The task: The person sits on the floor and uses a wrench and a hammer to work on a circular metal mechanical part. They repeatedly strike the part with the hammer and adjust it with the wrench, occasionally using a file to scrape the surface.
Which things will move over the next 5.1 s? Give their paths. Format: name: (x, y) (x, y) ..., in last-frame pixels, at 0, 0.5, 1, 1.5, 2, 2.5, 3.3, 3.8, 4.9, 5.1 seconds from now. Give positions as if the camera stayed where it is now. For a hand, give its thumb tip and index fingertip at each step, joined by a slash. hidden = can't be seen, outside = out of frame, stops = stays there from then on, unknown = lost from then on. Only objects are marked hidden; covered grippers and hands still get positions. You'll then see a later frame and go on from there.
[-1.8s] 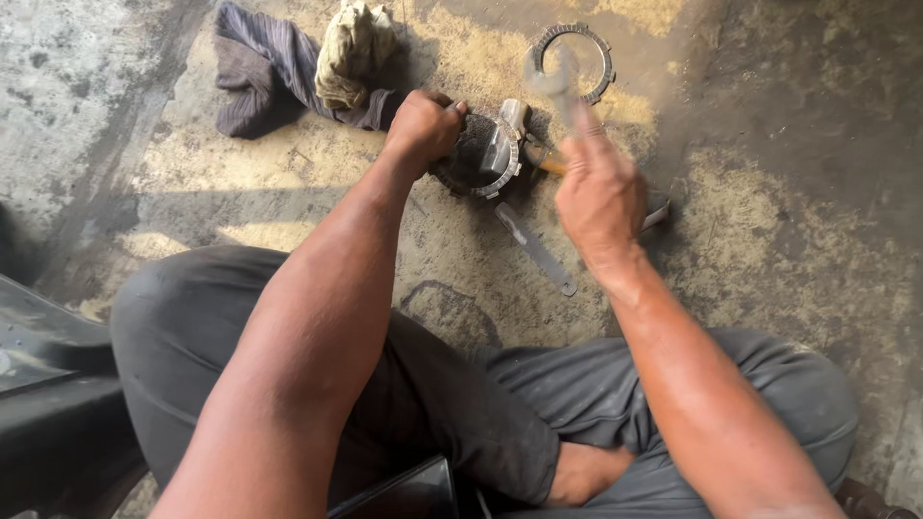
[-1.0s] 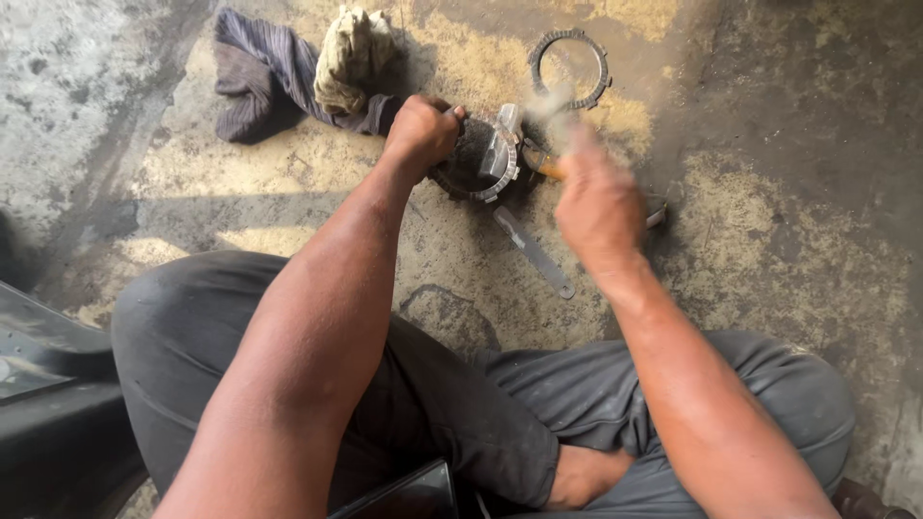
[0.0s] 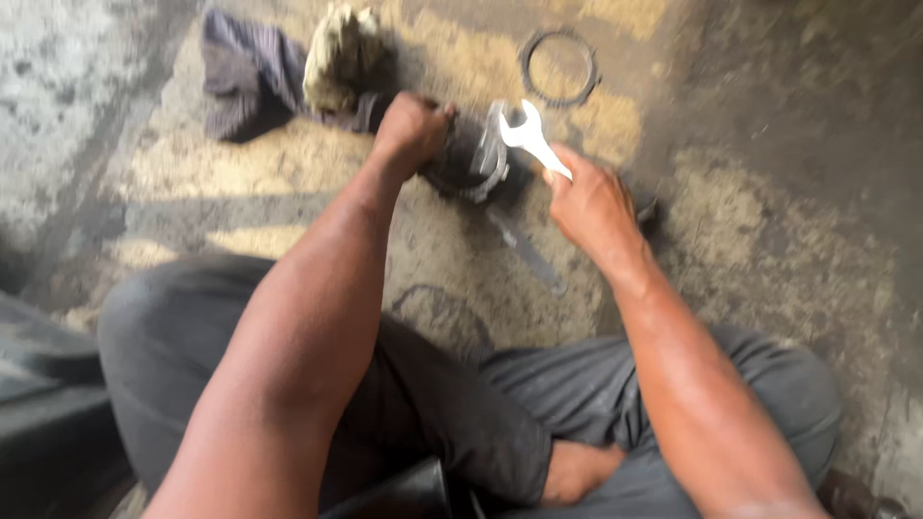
silver open-ended wrench: (557, 164) (622, 164) stops
flat metal file: (526, 252) (513, 244) (533, 138) (547, 111) (551, 114) (545, 103) (549, 134) (547, 121) (553, 124) (538, 130)
toothed metal clutch plate ring: (464, 157) (456, 175) (475, 159) stops
left hand: (454, 114)/(445, 121) (473, 126)/(457, 122) (494, 119)/(481, 115) (499, 120)/(487, 106) (484, 124)/(473, 105) (489, 122)/(476, 101) (494, 122)/(477, 105) (483, 124)/(479, 111) (492, 122)/(488, 109) (486, 125)/(482, 116)
right hand: (558, 174)/(559, 146) (510, 256)/(526, 233) (533, 139)/(526, 126) (503, 138)/(510, 129) (509, 135)/(508, 131) (515, 135)/(508, 129) (524, 147)/(503, 146) (523, 141)/(502, 141) (527, 144)/(506, 142) (523, 150)/(498, 148)

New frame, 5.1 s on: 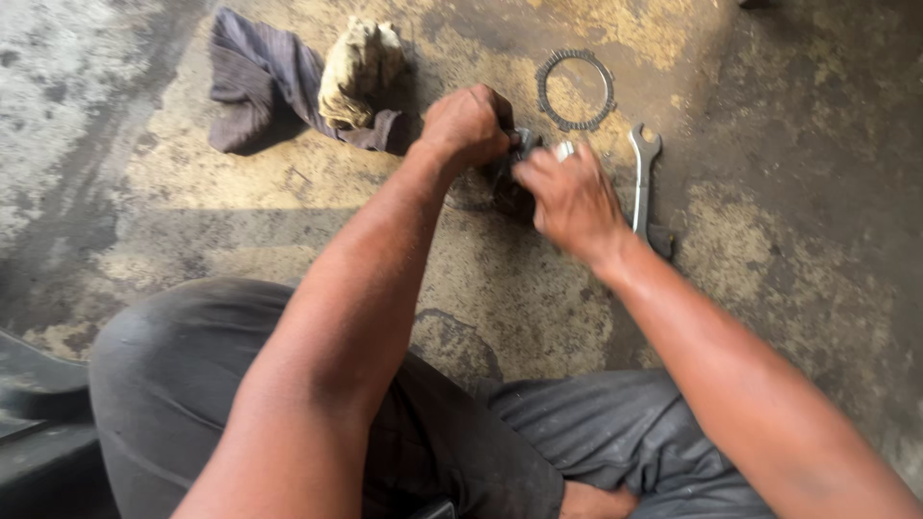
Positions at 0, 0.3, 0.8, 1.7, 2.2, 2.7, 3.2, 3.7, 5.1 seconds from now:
flat metal file: (567, 156) (563, 170) (564, 136) (586, 229) (564, 197) (574, 205) (554, 202) (548, 200) (549, 216)
toothed metal clutch plate ring: (485, 172) (486, 171) (485, 172) (477, 202) (490, 189) (486, 187) stops
left hand: (501, 139)/(497, 128) (497, 129)/(504, 121) (504, 132)/(499, 119) (454, 150)/(448, 151) (494, 142)/(480, 137) (507, 138)/(490, 132) (512, 148)/(504, 136) (509, 147)/(503, 136) (503, 140)/(491, 127)
right hand: (541, 170)/(515, 165) (551, 175)/(524, 170) (544, 165)/(528, 174) (592, 188)/(576, 173) (540, 199)/(551, 180) (570, 186)/(585, 149) (545, 204)/(545, 185) (534, 200)/(538, 185) (540, 198)/(537, 184)

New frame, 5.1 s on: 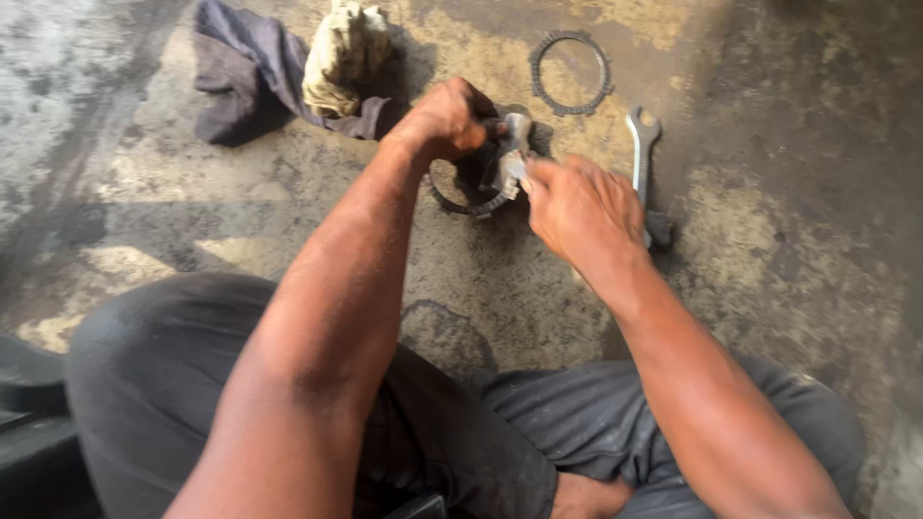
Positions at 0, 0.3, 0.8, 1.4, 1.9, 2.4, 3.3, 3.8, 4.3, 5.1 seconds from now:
flat metal file: (542, 202) (542, 195) (544, 190) (568, 170) (576, 166) (580, 161) (526, 154) (562, 212) (597, 160) (589, 147)
toothed metal clutch plate ring: (473, 172) (472, 170) (481, 172) (469, 163) (494, 178) (515, 179) (511, 188) (521, 153) (486, 150) (493, 145)
left hand: (497, 124)/(485, 112) (492, 125)/(481, 107) (488, 123)/(487, 111) (503, 125)/(488, 114) (486, 119)/(478, 123) (491, 138)/(483, 145) (493, 124)/(490, 134) (483, 123)/(474, 116) (510, 107)/(496, 102) (520, 106)/(502, 87)
right hand: (532, 183)/(530, 168) (535, 190)/(532, 176) (531, 183)/(531, 167) (560, 158)/(553, 149) (544, 153)/(537, 128) (528, 157)/(523, 136) (534, 148)/(538, 127) (545, 168)/(547, 161) (558, 151)/(557, 149) (531, 139)/(527, 140)

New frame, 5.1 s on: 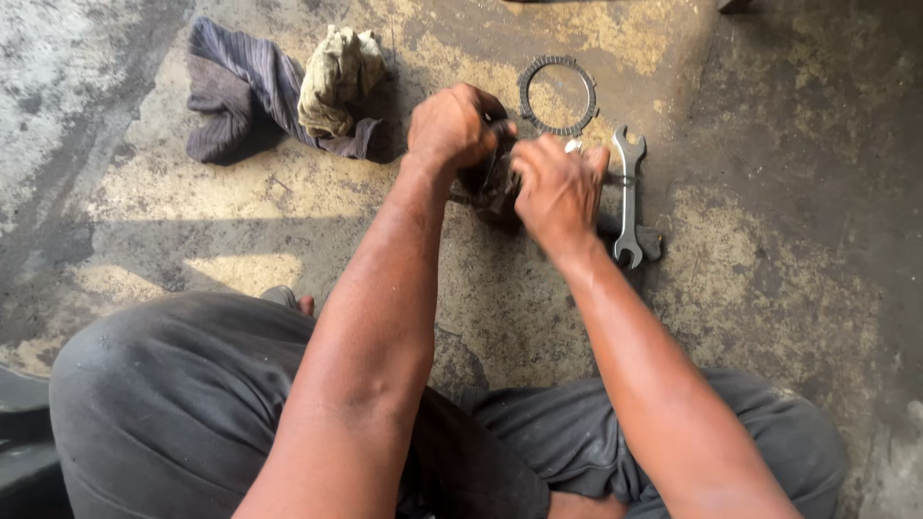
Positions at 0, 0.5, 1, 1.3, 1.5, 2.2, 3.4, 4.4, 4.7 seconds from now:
flat metal file: (577, 169) (563, 173) (570, 164) (574, 157) (568, 159) (563, 176) (563, 163) (549, 169) (551, 200)
left hand: (509, 129)/(491, 110) (501, 131)/(479, 111) (499, 135)/(477, 113) (508, 135)/(485, 120) (508, 129)/(481, 110) (502, 128)/(483, 107) (508, 129)/(483, 108) (506, 125)/(472, 103) (503, 126)/(488, 117)
right hand: (521, 161)/(516, 162) (519, 167)/(509, 162) (523, 171)/(514, 163) (529, 171)/(518, 158) (524, 167)/(513, 162) (524, 178)/(515, 172) (532, 173)/(516, 175) (515, 176)/(506, 171) (513, 207)/(509, 213)

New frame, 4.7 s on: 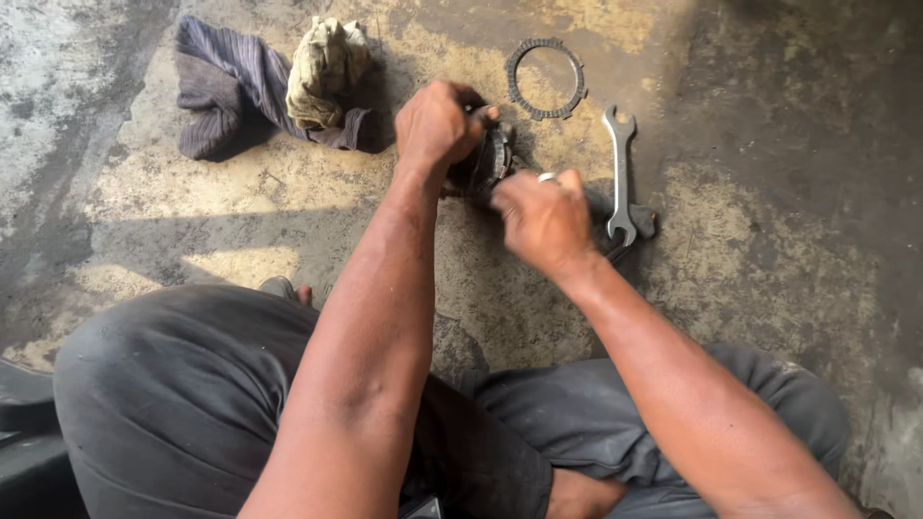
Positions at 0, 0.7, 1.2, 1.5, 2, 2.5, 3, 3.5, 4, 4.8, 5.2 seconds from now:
flat metal file: (547, 182) (568, 172) (565, 165) (576, 158) (573, 163) (559, 161) (571, 161) (549, 168) (544, 179) (605, 219) (595, 207)
toothed metal clutch plate ring: (473, 160) (474, 160) (477, 161) (468, 160) (473, 160) (473, 162) (472, 162) (474, 157) (472, 159) (551, 128) (539, 129)
left hand: (497, 110)/(481, 102) (475, 106)/(449, 106) (503, 120)/(477, 114) (497, 124)/(457, 115) (494, 124)/(451, 106) (488, 122)/(464, 119) (492, 117)/(450, 106) (500, 121)/(454, 96) (498, 121)/(450, 98) (520, 87)/(539, 73) (517, 88)/(523, 64)
right hand: (509, 190)/(506, 197) (533, 158)/(531, 146) (538, 156)/(533, 137) (536, 152)/(533, 148) (520, 154)/(511, 155) (523, 173)/(507, 163) (520, 162)/(509, 156) (519, 174)/(506, 180) (520, 171)/(513, 189) (604, 146)/(590, 138) (579, 145)/(575, 142)

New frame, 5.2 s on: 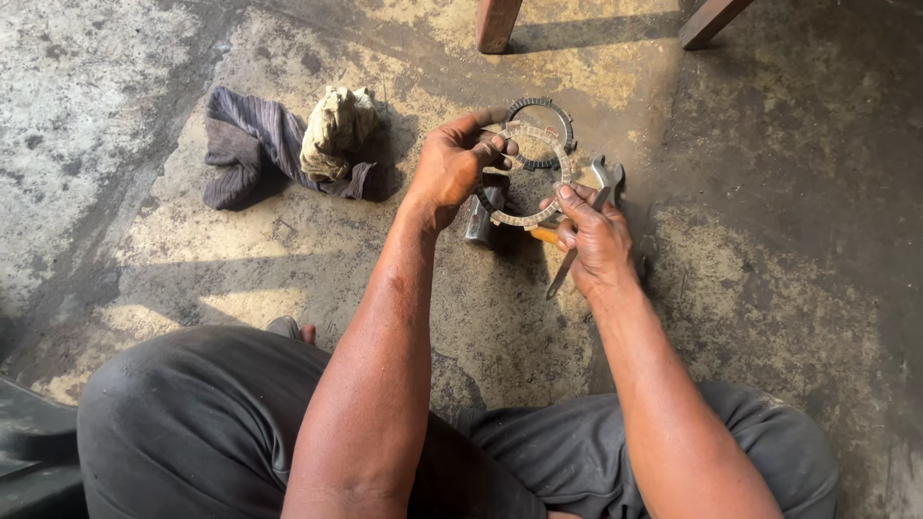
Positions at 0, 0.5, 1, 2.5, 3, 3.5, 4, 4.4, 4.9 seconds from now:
silver open-ended wrench: (611, 195) (611, 195) (608, 225) (537, 260) (545, 249) (544, 249) (550, 248) (540, 252) (529, 259)
flat metal file: (574, 248) (550, 266) (521, 340) stops
toothed metal clutch plate ring: (524, 176) (475, 210) (465, 216) (461, 212) (462, 213) (461, 213) (461, 213) (463, 201) (456, 210)
left hand: (502, 141)/(507, 120) (456, 174)/(452, 167) (473, 172)/(456, 167) (474, 173)/(460, 167) (471, 176)/(454, 170) (468, 169)/(449, 162) (470, 172)/(452, 163) (474, 167)/(459, 160) (475, 165)/(459, 156)
right hand: (561, 190)/(559, 187) (551, 236)/(545, 227) (598, 251)/(620, 242) (555, 253)/(562, 225) (547, 257)/(554, 224) (553, 245)/(556, 216) (554, 250)/(557, 221) (549, 249)/(553, 221) (550, 242)/(553, 213)

